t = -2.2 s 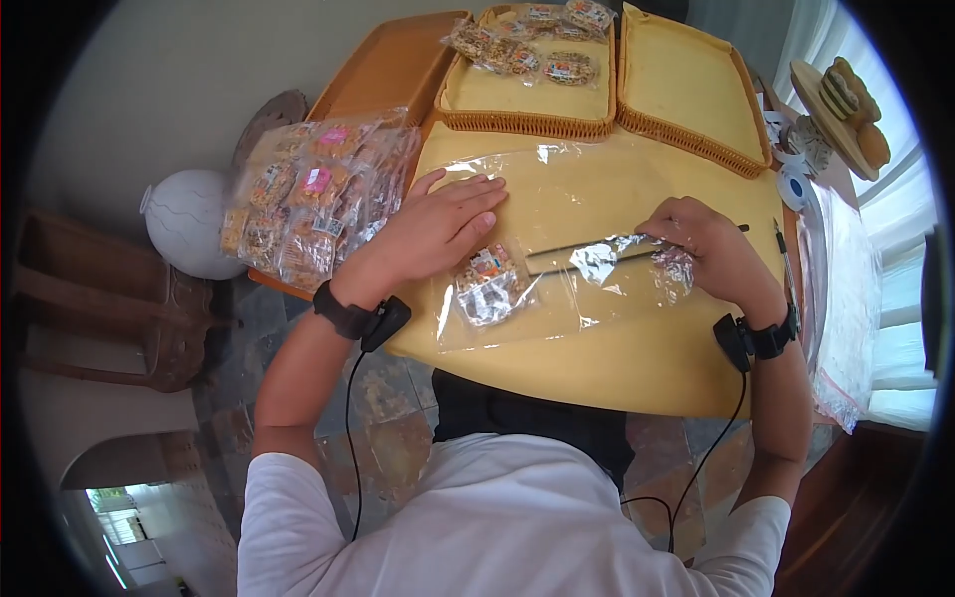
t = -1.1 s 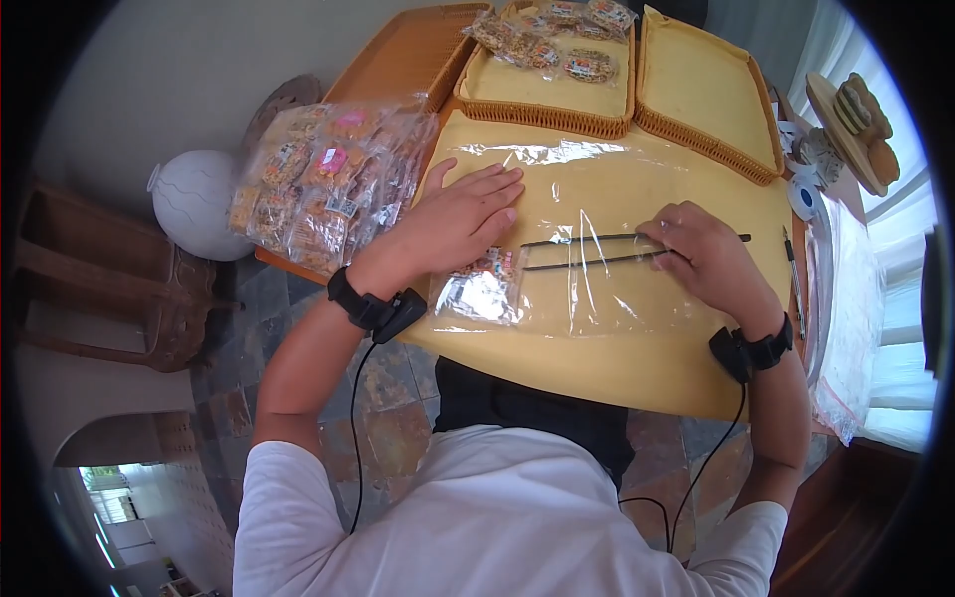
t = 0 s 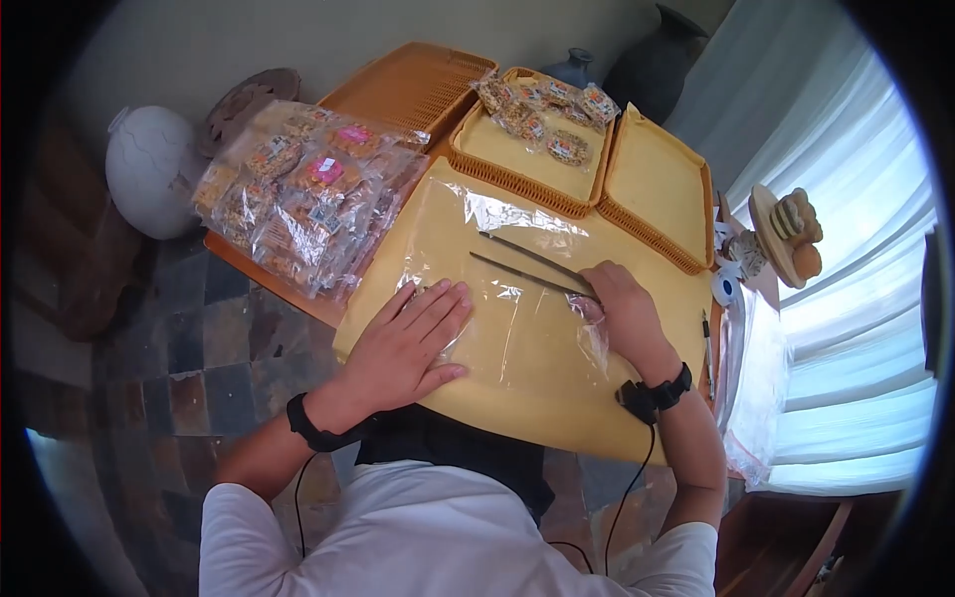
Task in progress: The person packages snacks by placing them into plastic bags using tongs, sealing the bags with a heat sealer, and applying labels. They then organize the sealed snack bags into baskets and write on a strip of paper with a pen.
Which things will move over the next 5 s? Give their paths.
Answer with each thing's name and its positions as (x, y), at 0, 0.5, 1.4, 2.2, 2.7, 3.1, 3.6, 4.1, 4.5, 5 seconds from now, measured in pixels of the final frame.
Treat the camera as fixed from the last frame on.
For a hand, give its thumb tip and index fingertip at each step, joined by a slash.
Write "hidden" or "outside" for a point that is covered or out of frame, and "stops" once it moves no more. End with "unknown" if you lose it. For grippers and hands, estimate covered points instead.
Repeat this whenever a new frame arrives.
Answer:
black tongs: (560, 276) (692, 276) (643, 164) (605, 174) (648, 221) (693, 376) (619, 317) (581, 265) (598, 283) (596, 291)
large clear plastic bag: (515, 287) (512, 288) (512, 288) (512, 288) (512, 288) (512, 288) (512, 288) (512, 285) (526, 299) (532, 305)
wrapped snack packet: (566, 146) (566, 146) (566, 146) (543, 141) (596, 165) (653, 319) (553, 270) (487, 240) (485, 267) (484, 268)
left hand: (461, 370)/(466, 302) (458, 364)/(454, 295) (452, 345)/(442, 275) (451, 341)/(439, 274) (450, 340)/(439, 274) (454, 339)/(444, 272) (454, 340)/(443, 272) (458, 344)/(450, 275) (483, 376)/(489, 301) (509, 262)/(528, 233)
right hand: (581, 305)/(583, 278) (712, 292)/(717, 295) (650, 158)/(676, 188) (611, 172)/(613, 193) (657, 230)/(654, 246) (704, 394)/(698, 408) (632, 331)/(633, 350) (602, 287)/(607, 296) (622, 307)/(619, 302) (622, 317)/(623, 312)

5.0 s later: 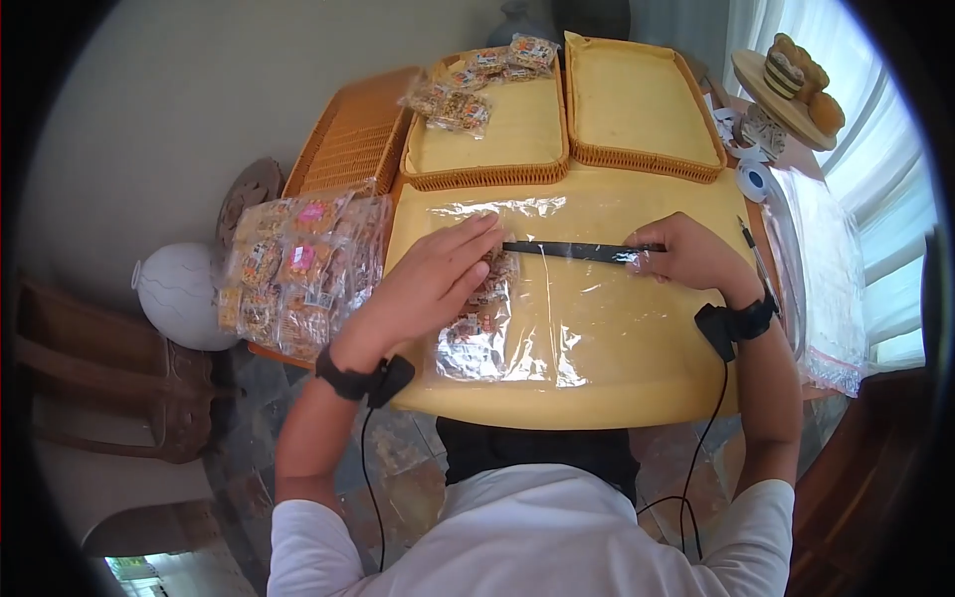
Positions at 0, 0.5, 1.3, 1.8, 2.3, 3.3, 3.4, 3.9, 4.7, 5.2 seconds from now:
black tongs: (600, 252) (585, 266) (582, 244) (586, 266) (560, 243) (582, 241) (604, 244) (589, 286) (563, 257) (561, 238)
large clear plastic bag: (543, 291) (535, 295) (534, 306) (529, 318) (532, 313) (542, 301) (539, 299) (536, 299) (529, 309) (528, 311)
wrapped snack packet: (485, 273) (459, 280) (464, 287) (468, 296) (472, 297) (470, 281) (467, 282) (456, 282) stops
left hand: (483, 269)/(494, 229) (505, 228)/(505, 216) (497, 340)/(476, 274) (497, 341)/(473, 273) (505, 339)/(484, 273) (512, 357)/(472, 282) (511, 357)/(473, 283) (512, 357)/(478, 284) (518, 343)/(478, 273) (516, 344)/(479, 279)
right hand: (637, 271)/(640, 262) (622, 280)/(616, 261) (616, 265)/(604, 238) (612, 278)/(598, 251) (587, 265)/(576, 246) (619, 264)/(603, 230) (642, 261)/(623, 229) (630, 294)/(611, 273) (594, 269)/(587, 251) (593, 257)/(584, 236)

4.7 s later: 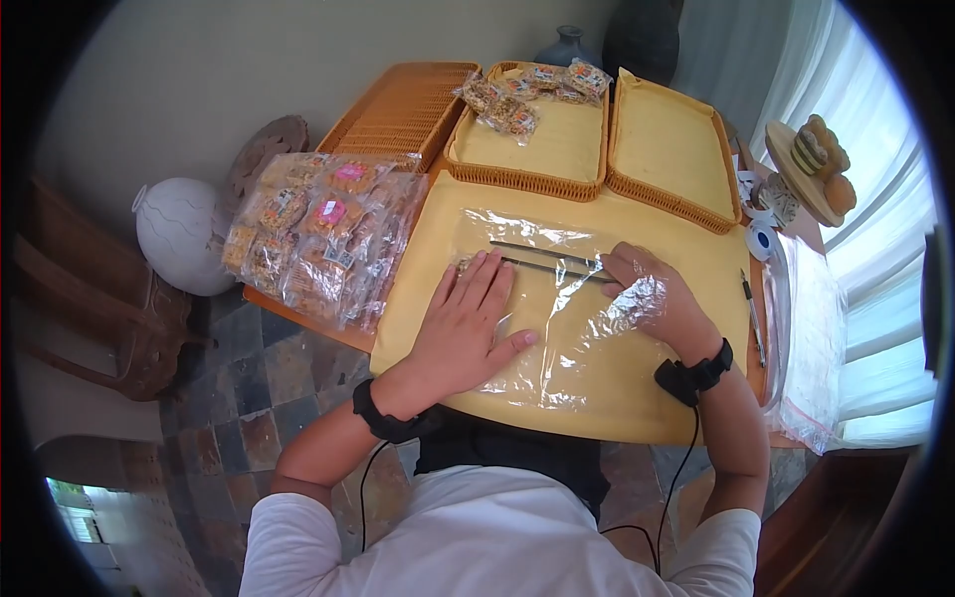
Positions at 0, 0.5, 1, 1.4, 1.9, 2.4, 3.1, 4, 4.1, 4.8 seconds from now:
black tongs: (585, 269) (584, 252) (727, 289) (620, 134) (613, 126) (579, 145) (736, 246) (660, 338) (651, 329) (596, 302)
large clear plastic bag: (546, 309) (545, 310) (538, 306) (538, 306) (538, 306) (538, 306) (538, 306) (538, 306) (538, 306) (528, 304)
wrapped snack packet: (512, 118) (512, 118) (512, 118) (512, 118) (512, 118) (501, 145) (676, 185) (592, 300) (581, 292) (527, 278)
left hand: (530, 338)/(505, 266) (528, 339)/(505, 272) (520, 336)/(495, 268) (518, 335)/(492, 269) (516, 336)/(490, 270) (516, 336)/(490, 270) (513, 331)/(494, 267) (462, 331)/(442, 265) (454, 352)/(440, 290) (451, 367)/(439, 307)
right hand: (611, 286)/(608, 267) (609, 276)/(605, 255) (757, 315)/(751, 295) (646, 140)/(659, 153) (623, 121)/(633, 138) (589, 142)/(599, 161) (753, 272)/(749, 284) (684, 358)/(685, 373) (672, 347)/(675, 363) (624, 313)/(625, 326)

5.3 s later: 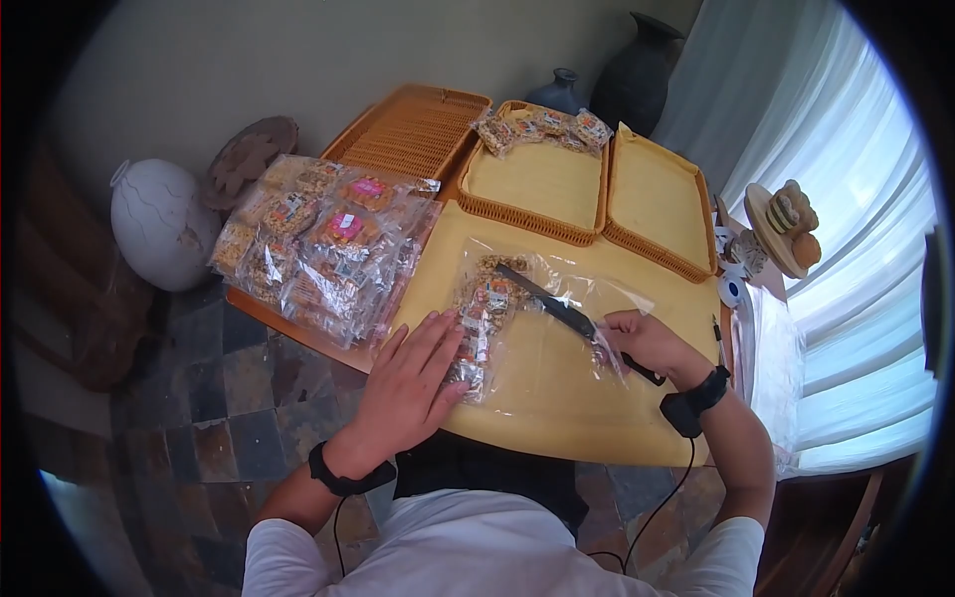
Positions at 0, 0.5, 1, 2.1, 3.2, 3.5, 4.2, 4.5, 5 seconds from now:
black tongs: (577, 321) (600, 355) (612, 329) (590, 290) (619, 313) (635, 305) (625, 294) (621, 290) (689, 311)
large clear plastic bag: (537, 336) (537, 344) (540, 334) (536, 322) (564, 340) (588, 325) (578, 323) (577, 316) (573, 315)
wrapped snack packet: (504, 279) (524, 294) (513, 274) (497, 258) (497, 258) (497, 258) (497, 258) (497, 258) hidden
left hand: (463, 388)/(457, 329) (481, 401)/(487, 353) (480, 401)/(491, 355) (486, 338)/(477, 273) (512, 358)/(514, 292) (540, 337)/(543, 272) (540, 341)/(543, 271) (547, 318)/(545, 257) (545, 292)/(541, 237)
right hand: (593, 336)/(597, 355) (622, 368)/(621, 378) (625, 348)/(627, 357) (598, 309)/(600, 286) (636, 333)/(635, 314) (654, 325)/(654, 305) (643, 313)/(647, 301) (640, 311)/(644, 300) (710, 328)/(714, 318)

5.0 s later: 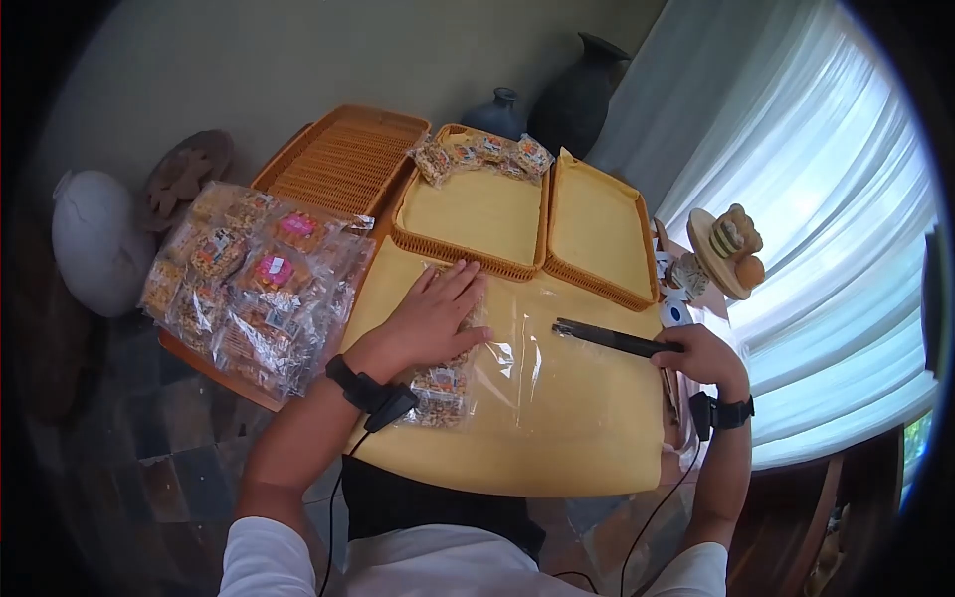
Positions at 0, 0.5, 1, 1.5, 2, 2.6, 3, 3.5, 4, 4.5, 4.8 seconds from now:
black tongs: (633, 343) (636, 195) (569, 171) (554, 178) (527, 169) (531, 187) (660, 329) (662, 446) (632, 476) (673, 475) (658, 424)
large clear plastic bag: (515, 355) (528, 355) (514, 359) (514, 359) (514, 359) (514, 359) (514, 359) (514, 359) (514, 359) (533, 371) (532, 378)
wrapped snack packet: (533, 155) (533, 155) (508, 176) (473, 226) stops
wrapped snack packet: (491, 149) (491, 149) (491, 149) (491, 149) (491, 149) (481, 143) (622, 270) (614, 400) (574, 430) (631, 419) (597, 372)
left hand: (486, 334)/(480, 276) (486, 335)/(475, 280) (485, 334)/(475, 281) (485, 336)/(475, 282) (484, 335)/(475, 282) (483, 336)/(475, 282) (479, 332)/(476, 280) (483, 331)/(481, 277) (551, 360)/(570, 337) (589, 335)/(587, 339) (589, 329)/(591, 335)
right hand: (656, 360)/(659, 348) (655, 197)/(661, 210) (579, 167)/(594, 184) (560, 175)/(565, 191) (529, 169)/(534, 183) (533, 187)/(533, 201) (673, 347)/(666, 357) (678, 466)/(677, 473) (655, 498)/(648, 502) (685, 495)/(679, 501) (674, 441)/(671, 451)

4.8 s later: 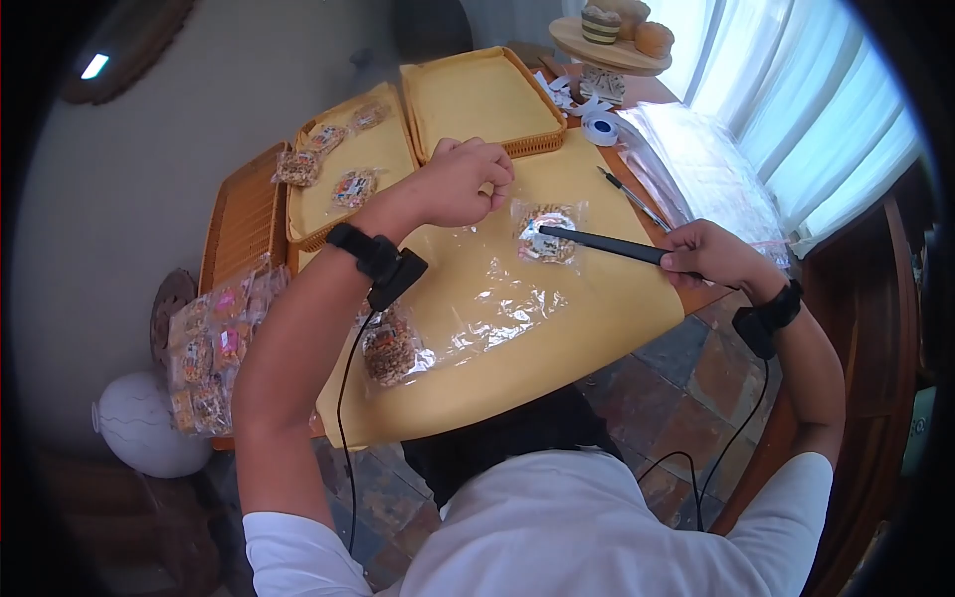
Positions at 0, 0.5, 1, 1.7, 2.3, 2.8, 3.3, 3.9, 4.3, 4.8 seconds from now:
black tongs: (634, 251) (536, 286) (597, 251) (534, 225) (492, 259) (570, 220) (444, 120) (392, 146) (386, 161) (623, 183)
large clear plastic bag: (470, 281) (461, 282) (439, 282) (439, 282) (434, 278) (428, 286) stops
wrapped snack packet: (352, 188) (352, 188) (352, 188) (352, 188) (352, 188) (352, 188) (352, 188) (341, 201) (329, 200) (526, 172)
wrapped snack packet: (548, 233) (450, 311) (453, 325) stops
left hand: (479, 204)/(484, 208) (492, 193)/(501, 198) (398, 294)/(406, 255) (416, 372)/(376, 322) (414, 370)/(372, 323) (442, 374)/(421, 321) (418, 385)/(397, 337) (361, 379)/(325, 339) (361, 377)/(325, 339) (362, 374)/(333, 334)
right hand: (664, 260)/(669, 272) (570, 281)/(582, 293) (631, 252)/(628, 255) (573, 228)/(574, 227) (527, 253)/(522, 254) (605, 216)/(607, 215) (464, 102)/(496, 115) (399, 134)/(418, 139) (398, 153)/(413, 157) (644, 186)/(660, 201)

